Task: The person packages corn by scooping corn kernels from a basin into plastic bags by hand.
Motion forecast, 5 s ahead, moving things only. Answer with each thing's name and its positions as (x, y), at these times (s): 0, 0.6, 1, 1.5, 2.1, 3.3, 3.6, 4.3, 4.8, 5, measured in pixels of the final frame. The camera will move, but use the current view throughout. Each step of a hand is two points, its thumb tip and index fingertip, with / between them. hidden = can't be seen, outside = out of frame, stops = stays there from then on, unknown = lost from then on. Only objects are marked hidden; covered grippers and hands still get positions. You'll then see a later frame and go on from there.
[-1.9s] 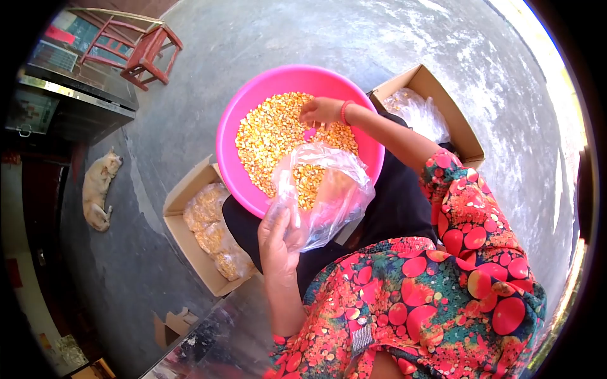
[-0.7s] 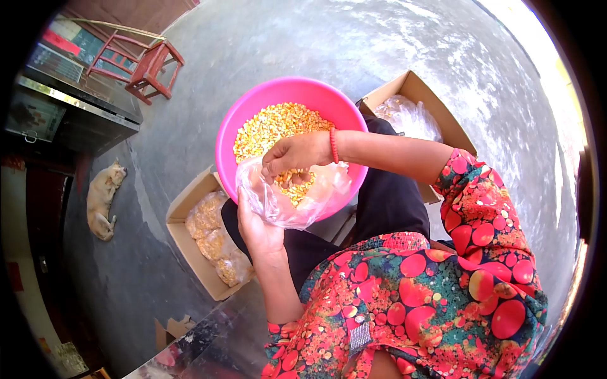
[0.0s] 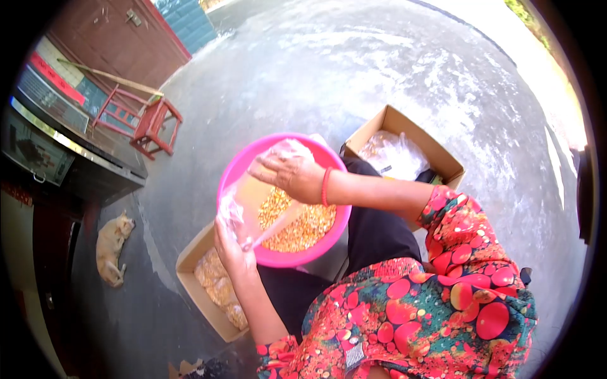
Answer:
clear plastic bag of corn: (270, 197) (289, 207) (296, 201) (288, 203) (275, 207) (295, 225) (290, 228) (263, 240) (277, 215) (299, 229)
left hand: (216, 218)/(225, 210) (245, 220)/(251, 212) (261, 213)/(262, 207) (251, 224)/(256, 218) (229, 220)/(234, 211) (232, 248)/(211, 228) (257, 218)/(235, 190) (314, 230)/(308, 218) (282, 226)/(270, 215) (297, 229)/(278, 210)
right hand: (284, 183)/(253, 170) (313, 221)/(312, 221) (302, 218)/(300, 221) (305, 231)/(310, 239) (291, 189)/(277, 172) (346, 220)/(346, 218) (301, 210)/(294, 204) (266, 241)/(269, 237) (308, 241)/(295, 208) (304, 244)/(292, 219)

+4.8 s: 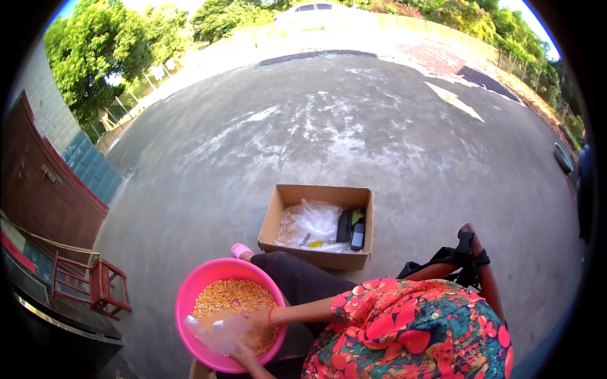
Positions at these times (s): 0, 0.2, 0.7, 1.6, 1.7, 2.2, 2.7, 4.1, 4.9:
clear plastic bag of corn: (228, 332) (248, 334) (254, 332) (225, 348) (232, 344) (229, 338) (244, 350) outside outside
left hand: (236, 338)/(224, 333) (245, 335)/(224, 328) (256, 331)/(226, 326) (235, 334)/(227, 329) (241, 333)/(234, 327) (246, 335)/(241, 333) (250, 334)/(244, 334) outside outside
right hand: (262, 338)/(238, 320) (260, 342)/(240, 329) (241, 339)/(232, 335) (245, 329)/(228, 319) (252, 338)/(236, 329) (233, 326)/(244, 331) (258, 329)/(226, 321) (256, 316)/(252, 318) (266, 327)/(262, 329)

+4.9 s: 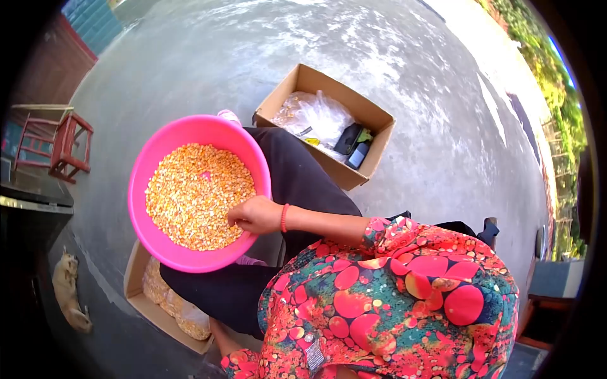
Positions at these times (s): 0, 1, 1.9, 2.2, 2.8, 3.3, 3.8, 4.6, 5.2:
clear plastic bag with yellow smiley logo: (318, 123) (318, 123) (318, 123) (318, 123) (331, 128) (325, 116) (325, 78) (190, 197) (199, 210)
pink plastic basin of corn: (200, 193) (199, 193) (197, 198) (190, 211) (191, 219) (194, 209) (197, 202) (201, 197) (201, 197)
left hand: (217, 294)/(219, 294) (202, 301)/(201, 297) (168, 246)/(147, 231) (162, 261)/(147, 243) (163, 265)/(154, 249) (165, 259)/(157, 243) (166, 250)/(153, 235) (183, 235)/(175, 236) (185, 255)/(181, 246)
right hand: (241, 224)/(236, 224) (244, 230)/(243, 227) (272, 122)/(264, 126) (319, 132)/(316, 132) (340, 136)/(344, 131) (338, 112)/(340, 112) (339, 85)/(338, 81) (217, 215)/(196, 200) (229, 166)/(225, 164)

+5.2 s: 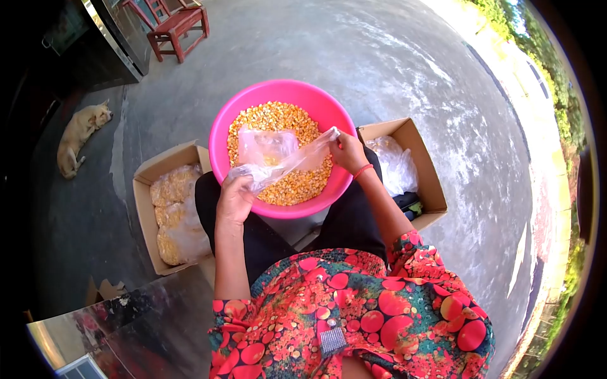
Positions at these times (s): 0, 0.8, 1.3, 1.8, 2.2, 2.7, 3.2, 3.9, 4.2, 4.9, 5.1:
clear plastic bag with yellow smiley logo: (275, 156) (275, 159) (272, 147) (273, 142) (271, 139) (276, 141) (271, 138) (278, 142) (273, 136) (273, 145) (274, 143)
left hand: (248, 176)/(250, 167) (262, 145)/(267, 142) (263, 139)/(269, 139) (255, 125)/(257, 120) (269, 138)/(269, 128) (272, 136)/(276, 141) (266, 137)/(260, 134) (263, 138)/(256, 152) (271, 149)/(268, 147) (271, 148)/(254, 140) (269, 142)/(250, 132)
right hand: (332, 142)/(329, 138) (295, 165)/(292, 151) (307, 165)/(302, 133) (271, 192)/(267, 189) (276, 198)/(278, 194) (293, 151)/(290, 158) (301, 151)/(298, 147) (288, 196)/(290, 194) (288, 172)/(287, 180) (294, 195)/(295, 190) (291, 198)/(293, 192)

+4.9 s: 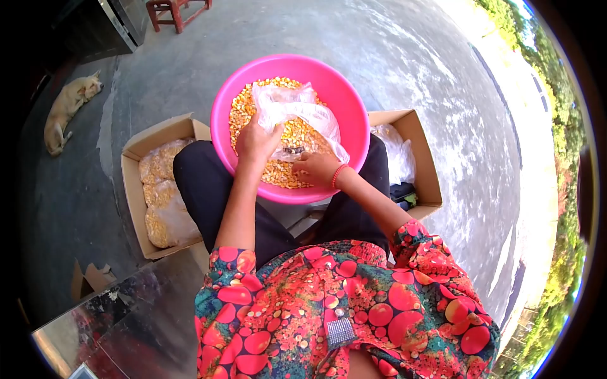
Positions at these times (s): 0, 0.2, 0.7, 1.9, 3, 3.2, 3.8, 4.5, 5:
left hand: (279, 127)/(260, 117) (279, 120)/(257, 108) (273, 129)/(263, 116) (277, 131)/(266, 121) (277, 131)/(266, 121) (277, 130)/(266, 121) (278, 130)/(269, 123) (263, 138)/(263, 124) (271, 137)/(263, 123)
right hand: (298, 178)/(299, 173) (295, 181)/(296, 175) (296, 159)/(294, 166) (291, 178)/(291, 180) (297, 181)/(297, 181) (300, 180)/(300, 183) (310, 176)/(313, 176) (288, 173)/(287, 178) (275, 181)/(265, 178)

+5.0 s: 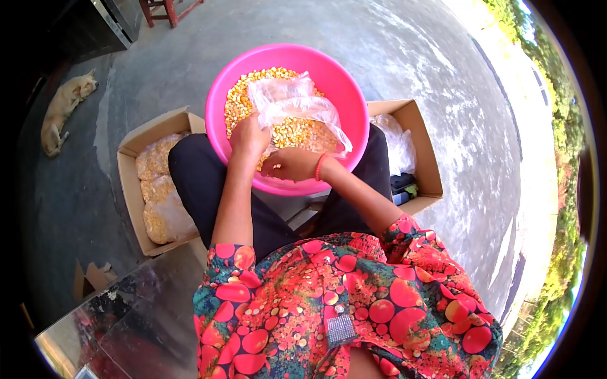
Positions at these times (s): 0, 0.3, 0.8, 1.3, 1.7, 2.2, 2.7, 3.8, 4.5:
clear plastic bag with yellow smiley logo: (296, 117) (297, 118) (297, 115) (292, 113) (297, 116) (297, 116) (295, 112) (295, 115) (311, 110)
left hand: (267, 128)/(259, 114) (266, 128)/(255, 113) (276, 124)/(258, 108) (268, 124)/(261, 113) (271, 123)/(261, 113) (272, 124)/(262, 115) (276, 124)/(264, 115) (274, 123)/(272, 116) (281, 120)/(276, 111)
right hand: (272, 173)/(262, 170) (267, 172)/(263, 167) (283, 173)/(283, 174) (297, 125)/(289, 126) (300, 166)/(300, 163) (284, 173)/(284, 172) (288, 148)/(284, 146) (300, 129)/(295, 120) (319, 113)/(320, 105)

